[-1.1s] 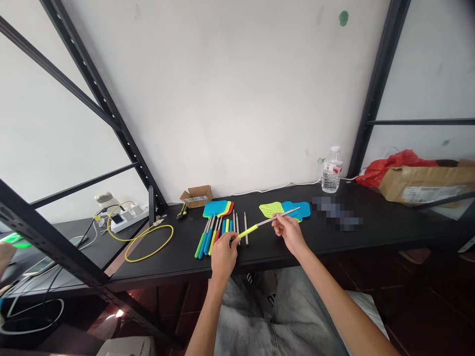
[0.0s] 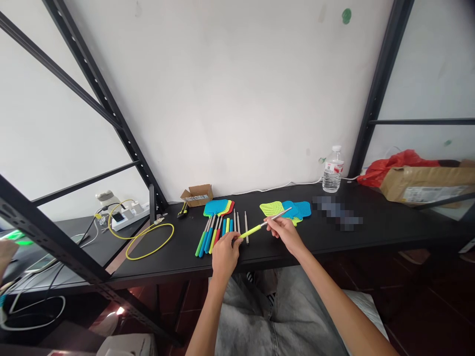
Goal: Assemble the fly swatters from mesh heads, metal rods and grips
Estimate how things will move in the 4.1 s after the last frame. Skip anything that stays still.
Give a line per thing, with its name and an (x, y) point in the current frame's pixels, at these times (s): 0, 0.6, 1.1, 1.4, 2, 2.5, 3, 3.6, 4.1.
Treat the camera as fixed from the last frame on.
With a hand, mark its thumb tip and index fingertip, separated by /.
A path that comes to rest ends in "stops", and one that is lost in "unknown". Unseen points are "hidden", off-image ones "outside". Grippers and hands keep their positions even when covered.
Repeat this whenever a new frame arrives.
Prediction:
metal rod: (275, 218) (273, 220) (271, 220) (270, 221) (269, 222) (263, 227) (254, 221) (253, 214) (254, 215)
yellow grip: (251, 231) (251, 232) (249, 231) (249, 231) (248, 232) (243, 238) (238, 234) (241, 224) (242, 224)
left hand: (239, 238)/(240, 239) (240, 238)/(241, 238) (238, 237)/(242, 235) (237, 237)/(242, 235) (238, 238)/(242, 235) (244, 240)/(246, 238) (237, 236)/(240, 235) (240, 226)/(242, 225) (242, 226)/(244, 226)
right hand: (269, 219)/(264, 222) (265, 223)/(261, 226) (274, 216)/(268, 217) (274, 215)/(270, 218) (272, 217)/(270, 223) (265, 222)/(264, 231) (268, 217)/(266, 218) (268, 214)/(270, 197) (268, 218)/(270, 196)

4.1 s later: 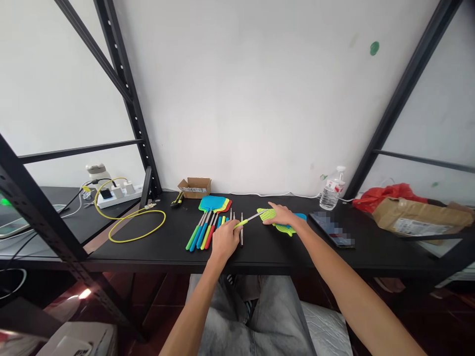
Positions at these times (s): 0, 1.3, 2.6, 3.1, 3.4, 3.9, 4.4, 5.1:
yellow mesh swatter head: (268, 216) (286, 207) hidden hidden (291, 220) stops
right hand: (264, 223)/(269, 202) (284, 206)/(287, 209) unknown

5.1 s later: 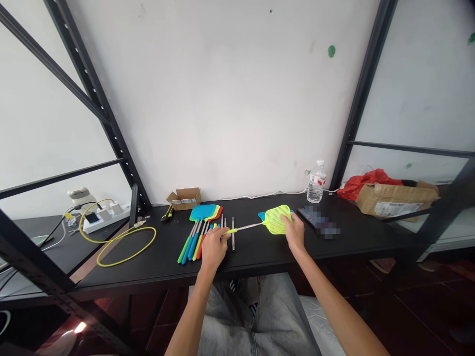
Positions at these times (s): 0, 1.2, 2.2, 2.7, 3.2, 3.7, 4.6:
metal rod: (249, 226) (251, 231) (250, 230) (248, 230) (218, 222) (203, 226) (207, 226)
yellow grip: (231, 231) (236, 237) (233, 237) (233, 237) (212, 232) (199, 237) hidden
yellow mesh swatter head: (278, 220) (276, 221) (274, 220) (273, 220) (228, 209) (209, 211) (214, 211)
left hand: (227, 234)/(230, 230) (233, 237)/(235, 240) (237, 236)/(239, 237) (236, 236)/(237, 235) (211, 234)/(212, 229) (197, 240)/(199, 233) (204, 243)/(204, 232)

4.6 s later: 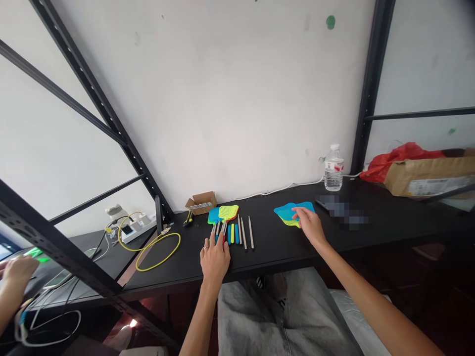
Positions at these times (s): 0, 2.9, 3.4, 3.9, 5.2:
metal rod: (251, 232) (261, 221) (267, 222) (254, 221) (274, 216)
left hand: (224, 243)/(223, 232) (257, 230)/(255, 236) (258, 230)/(256, 235) (255, 230)/(255, 234) (237, 235)/(234, 238)

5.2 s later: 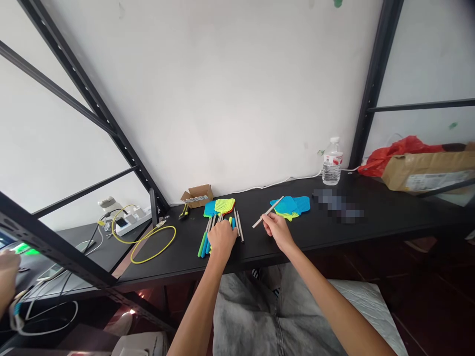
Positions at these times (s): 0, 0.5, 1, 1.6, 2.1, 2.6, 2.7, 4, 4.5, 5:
metal rod: (268, 212) (270, 211) (275, 209) (272, 211) (272, 211) (266, 214) (267, 214) (261, 218) (258, 214) (255, 212)
blue grip: (234, 224) (241, 218) (244, 225) (245, 227) (245, 228) (245, 228) (246, 227) (243, 231) (244, 224) (242, 222)
left hand: (232, 229)/(230, 232) (237, 225)/(236, 228) (239, 231)/(243, 225) (238, 233)/(244, 227) (240, 233)/(244, 227) (239, 233)/(244, 228) (239, 233)/(244, 228) (242, 233)/(245, 230) (247, 225)/(248, 220) (244, 225)/(246, 218)
right hand: (262, 215)/(265, 224) (265, 213)/(266, 222) (268, 211)/(265, 214) (265, 213)/(263, 215) (264, 214)/(262, 215) (256, 220)/(253, 219) (259, 217)/(256, 216) (260, 217)/(261, 225) (260, 217)/(259, 218) (279, 208)/(285, 191)

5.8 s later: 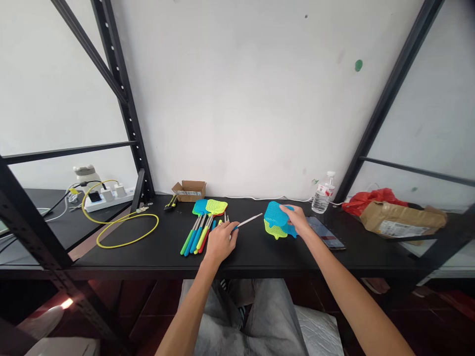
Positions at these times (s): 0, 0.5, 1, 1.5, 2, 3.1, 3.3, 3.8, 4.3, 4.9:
blue mesh swatter head: (277, 215) (282, 225) (283, 225) (282, 225) (282, 224) (280, 224) stops
right hand: (280, 207)/(280, 208) (292, 226)/(291, 226) (292, 227)/(291, 227) (292, 226)/(291, 226) (292, 226)/(291, 224) (290, 227)/(287, 224) (290, 227)/(287, 224) (290, 227)/(287, 223) (287, 228)/(288, 223) (285, 228)/(286, 223)

